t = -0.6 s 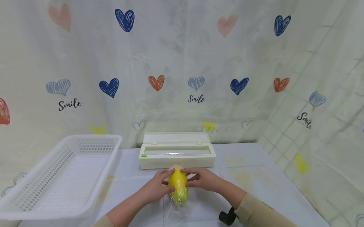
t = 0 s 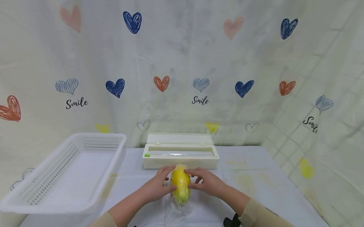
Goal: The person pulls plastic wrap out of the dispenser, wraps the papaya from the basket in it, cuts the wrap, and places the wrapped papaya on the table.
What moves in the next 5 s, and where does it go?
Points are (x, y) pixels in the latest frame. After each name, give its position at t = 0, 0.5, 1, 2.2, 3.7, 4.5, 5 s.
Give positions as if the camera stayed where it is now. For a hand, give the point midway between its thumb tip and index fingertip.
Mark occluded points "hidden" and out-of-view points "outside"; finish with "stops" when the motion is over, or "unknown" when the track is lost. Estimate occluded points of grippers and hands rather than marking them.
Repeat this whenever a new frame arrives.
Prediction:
yellow papaya in plastic wrap: (180, 185) (180, 185) (181, 184) (185, 179) stops
left hand: (181, 178) (177, 196) (177, 206) (189, 195) (188, 189) (184, 179) (189, 180)
right hand: (190, 180) (195, 186) (194, 200) (198, 187) (194, 182) stops

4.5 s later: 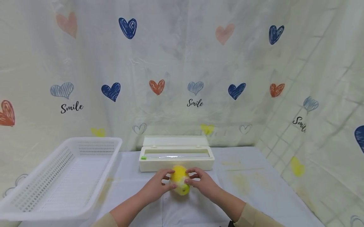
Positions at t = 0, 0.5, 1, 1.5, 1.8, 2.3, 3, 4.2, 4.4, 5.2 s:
left hand: (181, 179) (185, 181) (187, 182) (187, 182) (186, 183) (184, 185) (188, 182) (187, 185) (188, 184) (185, 184)

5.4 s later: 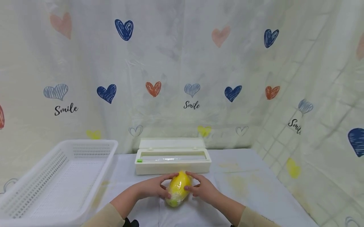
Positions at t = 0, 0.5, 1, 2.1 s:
left hand: (180, 186) (177, 190) (178, 190) (170, 188)

